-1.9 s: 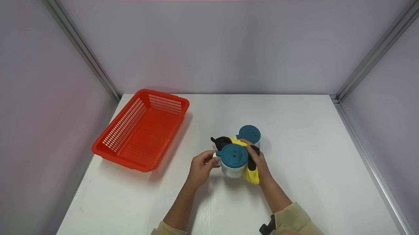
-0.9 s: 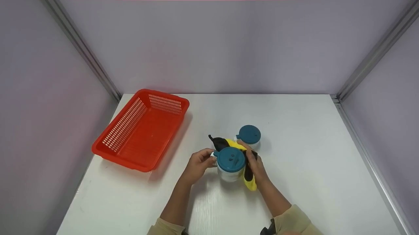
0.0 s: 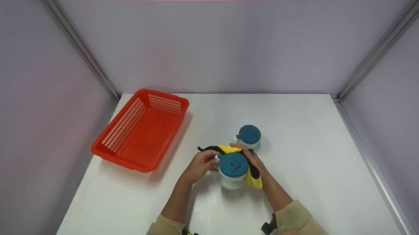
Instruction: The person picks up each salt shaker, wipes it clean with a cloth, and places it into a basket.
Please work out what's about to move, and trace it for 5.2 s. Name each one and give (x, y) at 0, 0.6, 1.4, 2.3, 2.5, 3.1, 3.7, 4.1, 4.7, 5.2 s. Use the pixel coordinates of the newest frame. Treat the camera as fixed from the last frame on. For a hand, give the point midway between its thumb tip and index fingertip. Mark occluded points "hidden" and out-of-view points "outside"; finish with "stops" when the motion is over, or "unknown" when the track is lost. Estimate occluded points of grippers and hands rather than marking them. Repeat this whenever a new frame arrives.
salt shaker with teal lid: (232, 169) (233, 161) (237, 156) (238, 153) (238, 152) (237, 150) (238, 153) (239, 154) (241, 153) (243, 149)
yellow and black cloth: (247, 161) (247, 151) (250, 146) (254, 146) (255, 148) (253, 148) (252, 146) (252, 147) (254, 146) (258, 145)
left hand: (220, 159) (219, 154) (222, 153) (225, 154) (225, 154) (225, 155) (224, 155) (226, 156) (228, 156) (231, 154)
right hand: (236, 145) (246, 139) (254, 140) (257, 142) (257, 143) (255, 144) (255, 141) (254, 140) (257, 140) (261, 138)

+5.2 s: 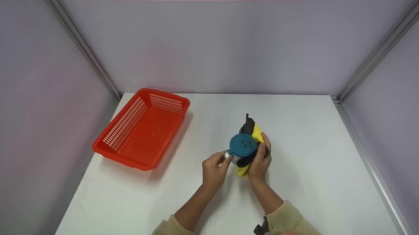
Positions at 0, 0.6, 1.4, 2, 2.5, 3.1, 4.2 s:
salt shaker with teal lid: (242, 148) (240, 144) (240, 150) (243, 148) (238, 144) (233, 142) (230, 146)
yellow and black cloth: (257, 145) (256, 146) (254, 143) (259, 145) (253, 145) (247, 148) (245, 154)
left hand: (231, 154) (228, 153) (227, 154) (230, 154) (227, 153) (222, 151) (220, 151)
right hand: (261, 138) (257, 139) (256, 138) (261, 140) (249, 144) (239, 148) (239, 152)

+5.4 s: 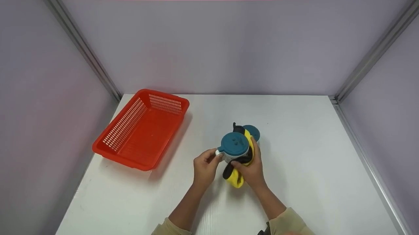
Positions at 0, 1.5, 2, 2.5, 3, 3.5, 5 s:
salt shaker with teal lid: (234, 146) (235, 151) (235, 153) (236, 156) (235, 162) (235, 161) (229, 159)
left hand: (222, 152) (222, 153) (222, 154) (223, 157) (221, 160) stops
right hand: (241, 148) (253, 143) (253, 146) (251, 147) (247, 144) (252, 144) (230, 151)

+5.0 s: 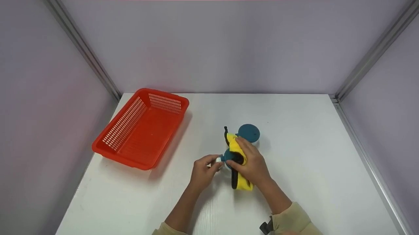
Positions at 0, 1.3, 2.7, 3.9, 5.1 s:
salt shaker with teal lid: (229, 159) (233, 169) (228, 168) (224, 170) (230, 162)
right hand: (230, 150) (238, 148) (231, 151) (222, 164) (236, 155)

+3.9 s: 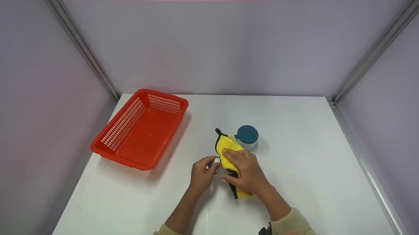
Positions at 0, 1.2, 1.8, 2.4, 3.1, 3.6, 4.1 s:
salt shaker with teal lid: (223, 171) (229, 163) (231, 164) stops
yellow and black cloth: (231, 162) (242, 163) (246, 162) (249, 167) (248, 165) stops
right hand: (221, 165) (235, 155) (244, 150) (245, 151) (243, 149) stops

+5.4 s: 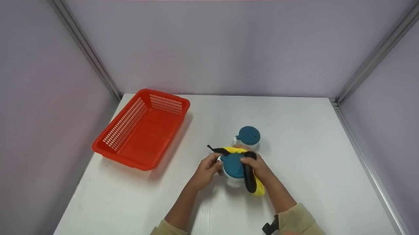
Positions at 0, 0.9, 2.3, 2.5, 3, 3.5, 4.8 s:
salt shaker with teal lid: (234, 169) (236, 171) (234, 158) (234, 158) (233, 160) (232, 162) (233, 154)
right hand: (236, 152) (235, 153) (241, 153) (240, 155) (238, 158) (236, 161) (240, 157)

